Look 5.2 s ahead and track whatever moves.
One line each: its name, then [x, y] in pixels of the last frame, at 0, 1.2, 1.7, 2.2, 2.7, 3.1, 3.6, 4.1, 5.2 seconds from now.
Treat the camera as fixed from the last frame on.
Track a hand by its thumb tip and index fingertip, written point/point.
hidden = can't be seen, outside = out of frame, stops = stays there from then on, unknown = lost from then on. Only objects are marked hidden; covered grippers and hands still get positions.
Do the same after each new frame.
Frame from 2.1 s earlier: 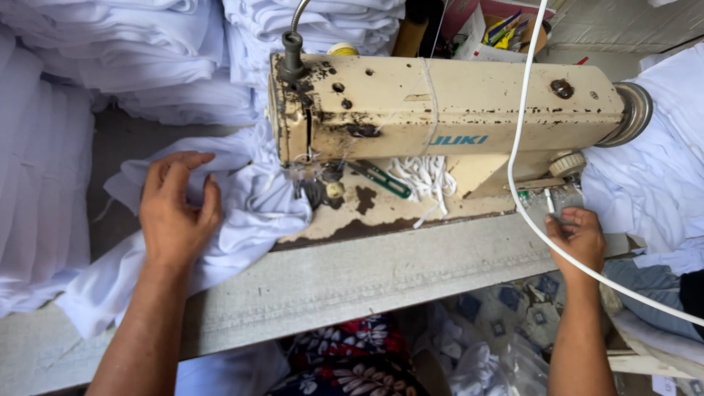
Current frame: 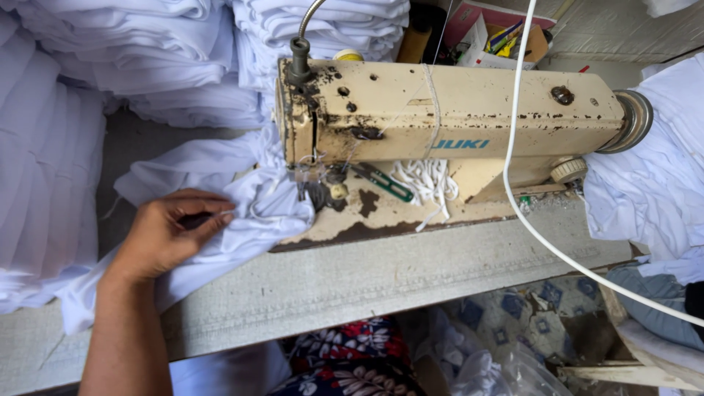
white fabric garment: [229, 229] [221, 229] [226, 232] [225, 230] [189, 247] [188, 251] [187, 252] [185, 244] [219, 275]
green thread snips: [385, 183] [385, 183] [385, 183] [385, 183] [377, 179] [360, 247] [279, 284] [415, 197] [415, 197]
small white tube: hidden hidden [571, 217] [550, 204] [544, 209] stops
left hand: [229, 219]/[233, 209] [212, 204]/[214, 198] [213, 204]/[217, 195] [213, 212]/[220, 205] [215, 303]/[220, 301] [231, 314]/[237, 314] [240, 319]/[247, 317] [251, 283]/[277, 260] [314, 353]/[328, 301]
right hand: [448, 307]/[440, 322] [483, 339]/[477, 364] [562, 233]/[573, 221] [550, 214]/[565, 206] [380, 184]/[375, 165] [366, 253]/[360, 235] [277, 292]/[277, 276] [355, 246]/[361, 208] [327, 301]/[314, 282]

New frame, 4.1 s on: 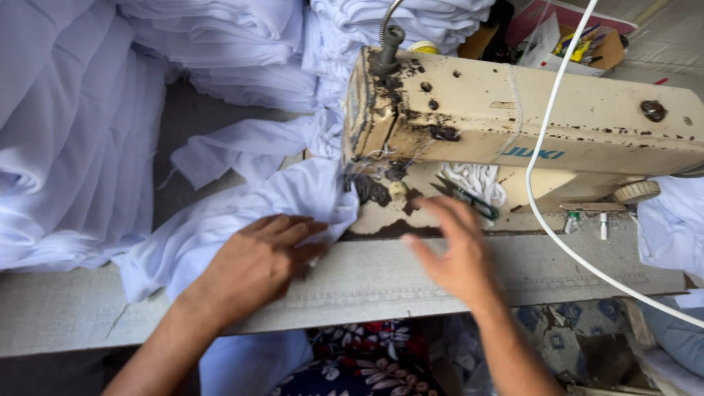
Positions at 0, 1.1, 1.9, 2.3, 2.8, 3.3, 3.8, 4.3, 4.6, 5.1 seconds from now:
white fabric garment: [242, 220] [266, 254] [238, 225] [259, 202] [246, 233] [255, 243] [245, 226] [255, 235] [248, 238] [237, 222]
left hand: [301, 266]/[327, 247] [352, 342]/[369, 292] [328, 215]/[335, 207] [308, 232]/[309, 221] [348, 278]/[339, 272] [355, 306]/[339, 295] [339, 232]/[348, 215] [342, 300]/[328, 305] [342, 243]/[342, 237] [311, 224]/[339, 199]
right hand: [403, 241]/[414, 203] [371, 292]/[358, 272] [351, 239]/[343, 237] [336, 255]/[334, 228] [357, 295]/[361, 302] [363, 301]/[356, 301] [354, 264]/[348, 258] [360, 274]/[349, 255] [356, 303]/[349, 295] [355, 243]/[348, 240]

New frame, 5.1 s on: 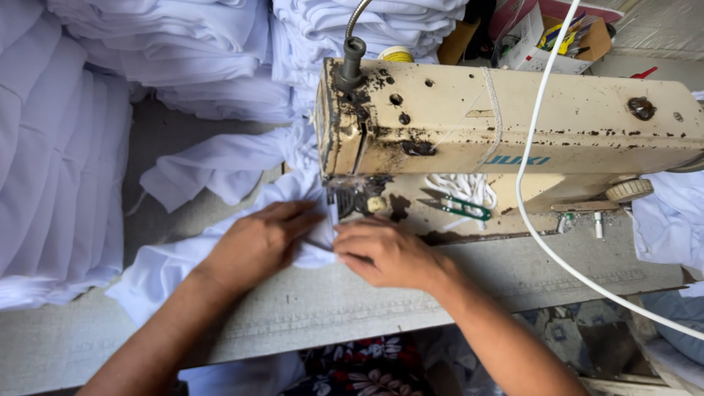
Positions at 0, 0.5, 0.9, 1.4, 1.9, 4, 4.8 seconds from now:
white fabric garment: [215, 244] [225, 265] [217, 241] [231, 214] stops
white fabric garment: hidden hidden hidden hidden [278, 377] [329, 391] [356, 338]
left hand: [293, 241]/[321, 213] [330, 271]/[332, 253] [319, 228]/[324, 219] [263, 306]/[274, 295] [291, 351]/[271, 347] outside/[326, 347] [328, 282]/[303, 312]
right hand: [340, 259]/[333, 256] [335, 319]/[322, 312] [335, 263]/[320, 259] outside [299, 347]/[293, 341] outside [368, 274]/[376, 289]

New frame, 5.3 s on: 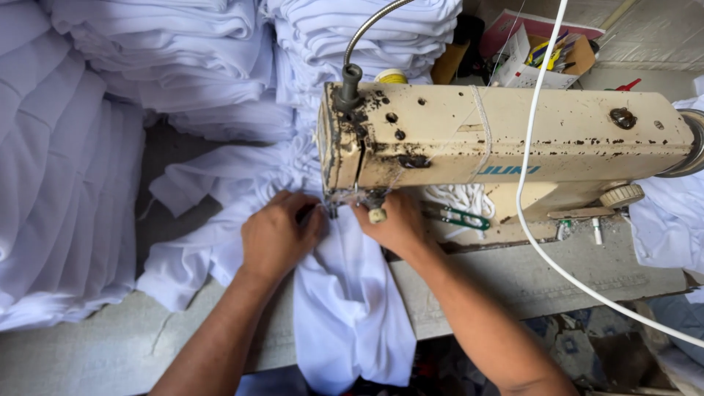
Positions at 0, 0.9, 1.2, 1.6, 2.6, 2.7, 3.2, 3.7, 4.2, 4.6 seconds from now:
white drawstring: hidden [392, 252] [359, 316] [301, 304] [342, 334] [342, 333] [338, 328] [342, 287] [344, 276] [343, 264]
left hand: [319, 213]/[316, 204] [305, 333]/[315, 300] [339, 338]/[358, 301] [196, 334]/[197, 320] [342, 297]/[345, 266] [338, 291]/[347, 272] [341, 286]/[349, 261] [336, 243]/[336, 240] [331, 239]/[326, 225] [317, 252]/[337, 242]
right hand: [358, 202]/[373, 213] [396, 259]/[393, 259] [372, 315]/[367, 311] [425, 286]/[418, 277] [342, 306]/[348, 295] [342, 301]/[350, 291] [351, 268]/[343, 266] [349, 244]/[345, 241] [348, 236]/[359, 227] [366, 240]/[355, 244]

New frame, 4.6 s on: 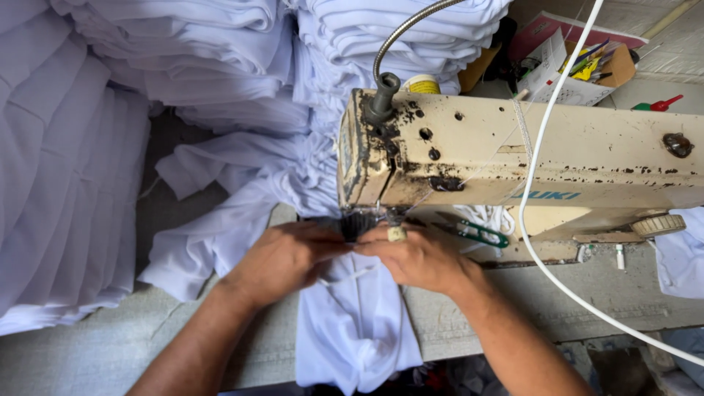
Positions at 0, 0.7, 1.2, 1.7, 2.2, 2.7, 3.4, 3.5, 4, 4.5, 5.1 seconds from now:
white fabric garment: [354, 314] [353, 310] [366, 325] [363, 326] [302, 314] [300, 312] [313, 351] [329, 350] [311, 324] [308, 318] [297, 291]
green thread snips: [475, 232] [475, 232] [475, 232] [475, 232] [425, 220] [370, 225] [427, 268] [427, 276] [379, 286] [453, 249] [484, 246]
white drawstring: [350, 276] [346, 252] hidden hidden hidden hidden hidden hidden hidden hidden hidden
left hand: [324, 263]/[345, 253] [324, 232]/[336, 228] [382, 263]/[358, 214] [372, 257]/[364, 217] [337, 246]/[347, 237] [338, 248]/[360, 232] [357, 274]/[344, 270] [336, 278]/[333, 277] [335, 322]/[335, 318] outside/[360, 389] [222, 348]/[228, 315]
right hand: [376, 251]/[364, 255] [364, 228]/[353, 228] [604, 250]/[602, 236] [465, 250]/[467, 234] [428, 218]/[421, 208] [364, 227]/[378, 232] [413, 278]/[424, 256] [412, 287]/[416, 269] [370, 298]/[373, 272] [425, 255]/[453, 210] [360, 322]/[358, 315]

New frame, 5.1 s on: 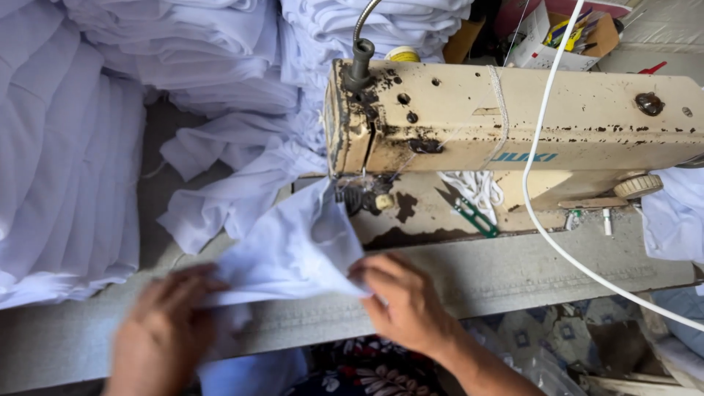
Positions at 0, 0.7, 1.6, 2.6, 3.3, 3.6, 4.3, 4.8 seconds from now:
white fabric garment: [288, 253] [260, 279] [234, 265] [233, 265] [242, 269] [236, 266] [234, 250] [256, 271]
left hand: [224, 315]/[228, 285] [362, 360]/[362, 329] [331, 249]/[345, 231] [333, 244]/[327, 238] [358, 300]/[314, 316] [336, 264]/[347, 243] [326, 296]/[329, 282] [359, 361]/[377, 326]
right hand: [352, 286]/[350, 280] [366, 298]/[365, 256] [352, 283]/[345, 281] [341, 327]/[341, 316] [352, 317]/[348, 318] [353, 295]/[342, 292] [345, 271]/[344, 264] [364, 305]/[362, 302]

